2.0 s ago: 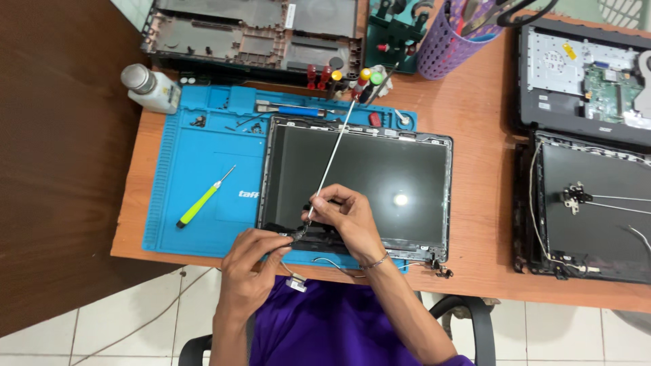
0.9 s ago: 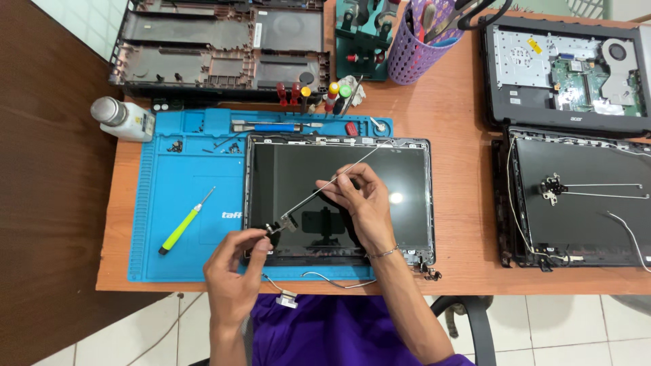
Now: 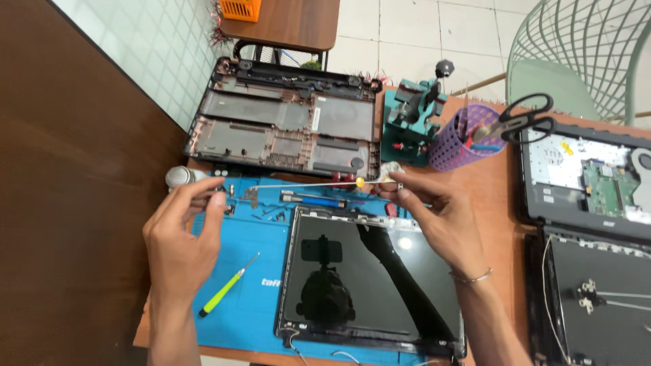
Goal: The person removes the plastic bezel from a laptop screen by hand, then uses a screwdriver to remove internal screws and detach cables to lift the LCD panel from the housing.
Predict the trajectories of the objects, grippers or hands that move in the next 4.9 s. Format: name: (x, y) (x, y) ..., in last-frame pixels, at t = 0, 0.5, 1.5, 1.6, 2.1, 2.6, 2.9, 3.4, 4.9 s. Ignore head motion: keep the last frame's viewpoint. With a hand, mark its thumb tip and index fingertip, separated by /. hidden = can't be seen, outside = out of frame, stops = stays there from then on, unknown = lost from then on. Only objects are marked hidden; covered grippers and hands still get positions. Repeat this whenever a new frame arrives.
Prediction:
metal hinge with long thin bracket: (303, 185) (290, 92) (287, 106) (289, 105) (298, 101) (298, 101) (298, 101) (298, 101) hidden
laptop LCD screen in black lid housing: (371, 283) (371, 283) (371, 283) (371, 283) (371, 283) (371, 283) (371, 283) (381, 275) (377, 267)
left hand: (221, 194)/(218, 177) (220, 83)/(217, 68) (230, 94)/(225, 81) (229, 96)/(223, 82) (239, 108)/(237, 93) (285, 135)/(287, 121) (328, 204)/(328, 191) (312, 266)/(308, 247) (271, 279)/(272, 266)
right hand: (402, 189)/(394, 171) (371, 106)/(366, 99) (365, 121)/(348, 110) (366, 121)/(349, 108) (375, 125)/(368, 104) (466, 134)/(453, 121) (477, 224)/(468, 206) (478, 294)/(484, 264) (466, 292)/(476, 265)

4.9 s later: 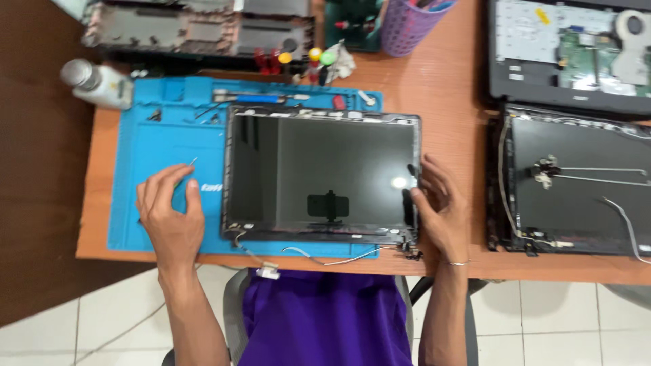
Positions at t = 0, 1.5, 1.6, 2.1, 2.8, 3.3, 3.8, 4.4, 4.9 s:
lime green screwdriver: (175, 183) (203, 232) (208, 233) (217, 229) hidden hidden hidden hidden hidden
left hand: (192, 185)/(190, 170) (202, 232)/(200, 231) (204, 233)/(200, 234) (212, 232)/(206, 234) (221, 239)/(227, 229) (218, 238)/(226, 223) (230, 240)/(234, 222) (233, 236)/(238, 219) (235, 230)/(239, 220)
right hand: (412, 190)/(423, 161) (275, 234)/(268, 200) (273, 235)/(265, 205) (271, 235)/(257, 224) (276, 237)/(256, 226) (276, 238)/(255, 226) (276, 238)/(259, 229) (275, 238)/(261, 227) (275, 237)/(265, 230)

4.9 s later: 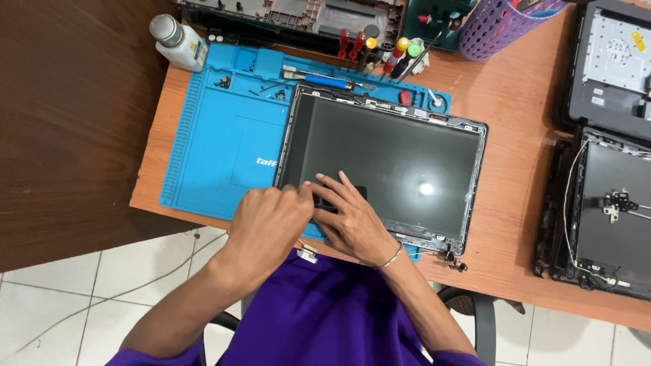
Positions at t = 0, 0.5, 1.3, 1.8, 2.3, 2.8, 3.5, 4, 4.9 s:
left hand: (285, 210)/(291, 201) (280, 214)/(286, 206) (281, 217)/(294, 200) (283, 216)/(298, 200) (286, 222)/(298, 202) (286, 222)/(293, 205) (294, 208)/(288, 205) (290, 205)/(270, 210) (220, 146)/(215, 141)
right hand: (318, 224)/(310, 216) (318, 224)/(309, 214) (320, 226)/(307, 215) (324, 229)/(309, 216) (325, 228)/(310, 216) (321, 227)/(311, 216) (325, 227)/(307, 210) (324, 228)/(303, 210) (301, 157)/(297, 130)

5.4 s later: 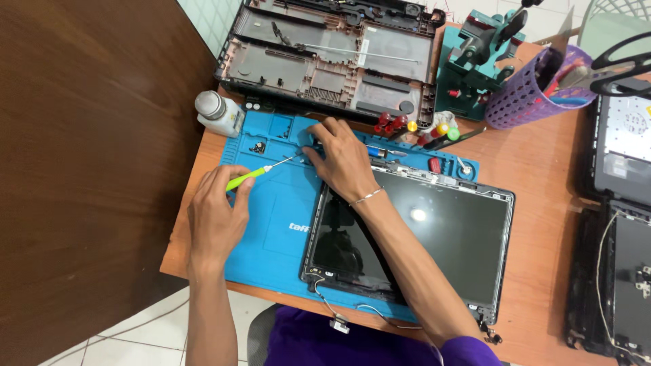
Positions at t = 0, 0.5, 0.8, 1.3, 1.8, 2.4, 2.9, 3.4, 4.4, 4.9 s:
lime green screwdriver: (253, 174) (255, 165) (263, 158) (264, 159) (255, 169) (267, 192) (295, 209) (294, 212) (293, 203) (267, 203)
laptop LCD screen in black lid housing: (409, 237) (409, 237) (409, 237) (409, 237) (409, 237) (409, 237) (409, 237) (408, 251) (418, 241) (398, 241)
left hand: (251, 180)/(244, 175) (253, 169)/(248, 165) (263, 162)/(258, 159) (264, 164)/(260, 160) (255, 173)/(251, 169) (260, 199)/(260, 203) (285, 211)/(298, 216) (285, 215)/(299, 226) (286, 201)/(300, 213) (259, 199)/(273, 213)
right hand: (305, 152)/(311, 134) (305, 135)/(310, 128) (310, 127)/(309, 117) (304, 134)/(302, 117) (310, 139)/(307, 120) (334, 178)/(333, 169) (491, 254)/(503, 230) (502, 276)/(517, 247) (511, 274)/(526, 246) (498, 269)/(506, 239)

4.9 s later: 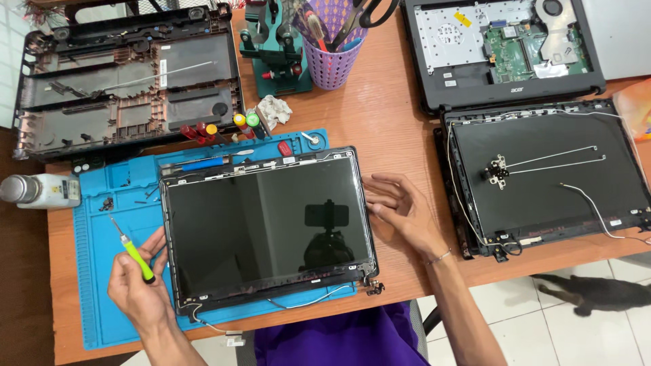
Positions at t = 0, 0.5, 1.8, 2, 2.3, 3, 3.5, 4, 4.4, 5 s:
lime green screwdriver: (133, 251) (142, 247) (323, 147) (326, 143) (328, 138) hidden hidden hidden hidden hidden
left hand: (120, 252)/(147, 257) (127, 250)/(152, 254) (316, 154)/(318, 149) (321, 150)/(326, 145) (324, 147)/(327, 143) (335, 151)/(335, 144) (344, 156)/(347, 146) (364, 157)/(362, 154) (365, 148)/(366, 146) (359, 149)/(361, 144)
right hand: (374, 208)/(375, 177) (362, 176)/(361, 170) (361, 179)/(363, 158) (358, 175)/(362, 154) (355, 162)/(357, 144) (347, 166)/(351, 142) (352, 166)/(357, 143) (354, 172)/(362, 159) (352, 171)/(361, 161) (352, 170)/(358, 156)

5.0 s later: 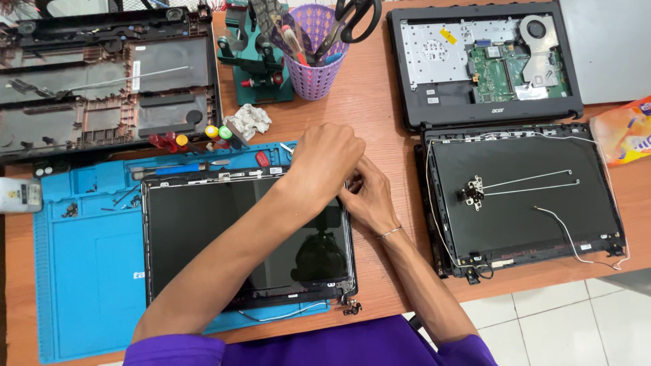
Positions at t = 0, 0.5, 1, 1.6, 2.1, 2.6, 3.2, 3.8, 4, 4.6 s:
left hand: (341, 163)/(343, 158) (335, 159)/(335, 152) (338, 160)/(338, 150) (333, 162)/(335, 154) (339, 170)/(341, 163) (329, 166)/(331, 161) (339, 165)/(340, 159) (339, 164)/(338, 156) (336, 164)/(338, 153) (333, 166)/(339, 150)
right hand: (334, 183)/(341, 169) (334, 183)/(342, 167) (334, 181)/(343, 166) (332, 185)/(340, 166) (334, 187)/(342, 173) (333, 185)/(339, 171) (336, 185)/(344, 172) (336, 184)/(344, 168) (341, 177)/(347, 168) (349, 171)/(347, 159)

